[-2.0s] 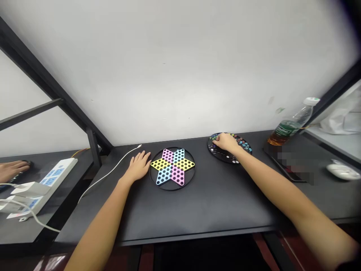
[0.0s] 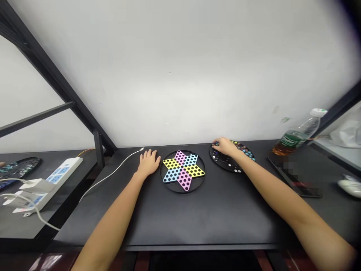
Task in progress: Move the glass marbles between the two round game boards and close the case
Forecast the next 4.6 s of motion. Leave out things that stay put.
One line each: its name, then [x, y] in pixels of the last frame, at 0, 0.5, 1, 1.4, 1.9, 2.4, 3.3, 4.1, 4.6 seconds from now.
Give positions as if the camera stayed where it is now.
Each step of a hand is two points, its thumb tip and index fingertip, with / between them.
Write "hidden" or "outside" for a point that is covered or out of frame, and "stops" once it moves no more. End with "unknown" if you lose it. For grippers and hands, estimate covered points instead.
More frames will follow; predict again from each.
right hand: [214, 146]/[213, 144] [220, 134]/[223, 137] [216, 142]/[219, 143] [216, 142]/[218, 143] [221, 137]/[225, 141] [217, 144]/[221, 144] [219, 145]/[220, 144] [213, 138]/[218, 142] [194, 161]/[198, 165]

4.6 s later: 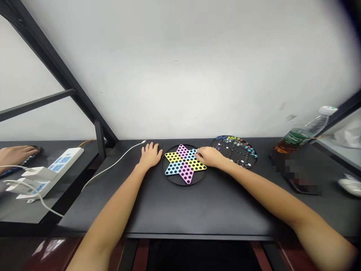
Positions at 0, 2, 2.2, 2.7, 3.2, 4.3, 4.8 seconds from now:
right hand: [195, 155]/[200, 159] [191, 152]/[193, 156] [204, 142]/[206, 146] [228, 142]/[227, 141] [244, 128]/[248, 129] [242, 129]/[244, 131] [228, 141]/[227, 139]

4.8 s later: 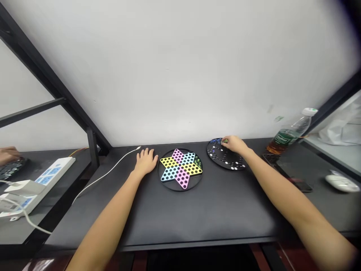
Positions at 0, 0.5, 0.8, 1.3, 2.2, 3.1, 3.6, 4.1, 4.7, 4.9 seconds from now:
right hand: [222, 144]/[222, 142] [231, 132]/[234, 134] [232, 134]/[236, 137] [226, 145]/[230, 144] [229, 147]/[231, 145] [234, 142]/[235, 144] [235, 147]/[235, 147] [231, 129]/[231, 132] [196, 146]/[203, 153] [183, 168]/[192, 174]

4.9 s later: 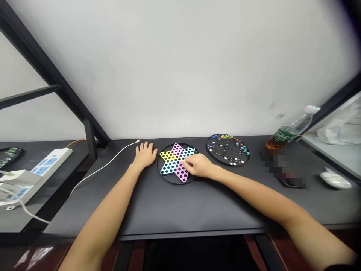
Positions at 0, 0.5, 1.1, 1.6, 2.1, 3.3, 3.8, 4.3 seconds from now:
bunch of dark blue glass marbles: [216, 136] [216, 136] [216, 136] [216, 136] [216, 136] [217, 137] [229, 133] [214, 137]
right hand: [182, 162]/[191, 168] [180, 171]/[187, 173] [181, 171]/[188, 174] [182, 172]/[190, 176] [188, 159]/[194, 165] [218, 138]/[219, 139] [226, 126]/[230, 127] [211, 138]/[211, 138]

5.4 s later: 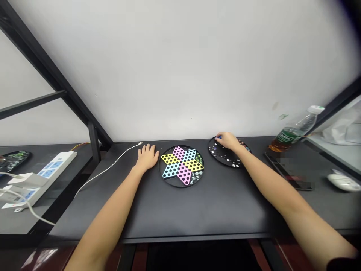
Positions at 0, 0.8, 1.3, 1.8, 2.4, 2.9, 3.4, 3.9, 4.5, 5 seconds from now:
bunch of dark blue glass marbles: [218, 137] [221, 135] hidden hidden hidden [235, 134] hidden hidden hidden hidden
right hand: [216, 139]/[216, 138] [217, 137]/[218, 136] [221, 129]/[225, 131] [222, 131]/[223, 135] [219, 135]/[221, 136] [233, 128]/[235, 130] [221, 136]/[223, 136] unknown

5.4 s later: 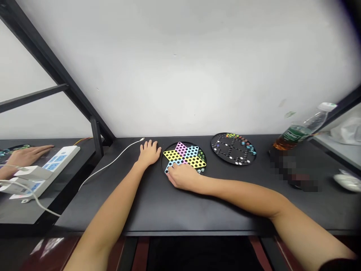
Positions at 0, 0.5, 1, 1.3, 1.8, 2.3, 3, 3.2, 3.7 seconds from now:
round Chinese checkers board with colorful star: [184, 161] [184, 161] [184, 161] [183, 161] [185, 162] [187, 169] [183, 165] [182, 160] [182, 160]
right hand: [168, 175]/[172, 173] [166, 175]/[170, 173] [166, 175]/[170, 173] [169, 173]/[169, 162] [180, 172]/[176, 171] [178, 173]/[189, 176] [178, 173]/[177, 163] [180, 165]/[175, 160] [232, 135]/[232, 132]

